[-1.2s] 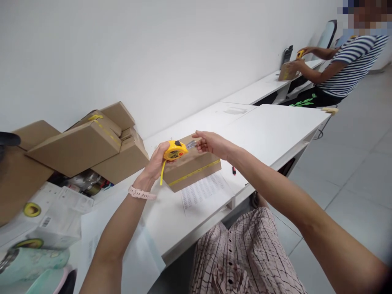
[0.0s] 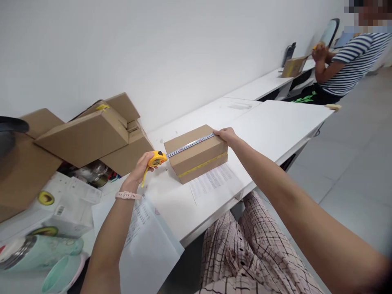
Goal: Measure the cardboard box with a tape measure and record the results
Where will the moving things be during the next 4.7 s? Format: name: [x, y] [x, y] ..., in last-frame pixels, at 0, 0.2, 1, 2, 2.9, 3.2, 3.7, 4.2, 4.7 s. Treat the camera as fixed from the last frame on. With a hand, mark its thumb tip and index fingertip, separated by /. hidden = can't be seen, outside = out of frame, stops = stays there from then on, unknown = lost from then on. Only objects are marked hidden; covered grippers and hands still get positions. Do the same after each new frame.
yellow tape measure: [157, 159] [158, 160] [217, 168] [176, 180] [208, 183] [209, 190] [214, 190] [210, 200] [212, 208]
cardboard box with yellow tape: [196, 154] [196, 154] [196, 154] [196, 151] [188, 144] [188, 144] [188, 145] [188, 145] [193, 153]
left hand: [156, 153]/[157, 155] [157, 153]/[160, 156] [215, 155]/[220, 158] [178, 177]/[173, 171] [213, 181]/[208, 175] [212, 186]/[208, 181] [218, 190]/[213, 180] [220, 205]/[209, 187] [221, 216]/[210, 197]
right hand: [213, 132]/[217, 134] [212, 133]/[217, 135] [186, 129]/[191, 131] [223, 133]/[215, 132] [202, 124]/[189, 110] [198, 123]/[185, 117] [196, 123]/[185, 122] [193, 124]/[189, 118] [207, 156]/[203, 146]

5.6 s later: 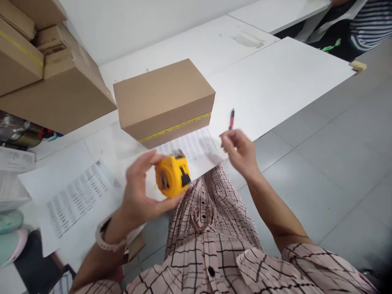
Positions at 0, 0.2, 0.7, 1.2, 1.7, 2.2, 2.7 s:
yellow tape measure: [173, 176] [142, 103] [152, 90] stops
red and black pen: [232, 120] [231, 122] [243, 133] [229, 127] [231, 135] stops
left hand: [180, 192]/[155, 153] [164, 128]/[123, 77] [198, 165]/[205, 142] [210, 164]/[209, 138] [203, 156]/[208, 149] stops
right hand: [223, 137]/[220, 139] [229, 119]/[235, 117] [246, 121]/[241, 117] [233, 121]/[220, 126] [211, 136]/[220, 141] stops

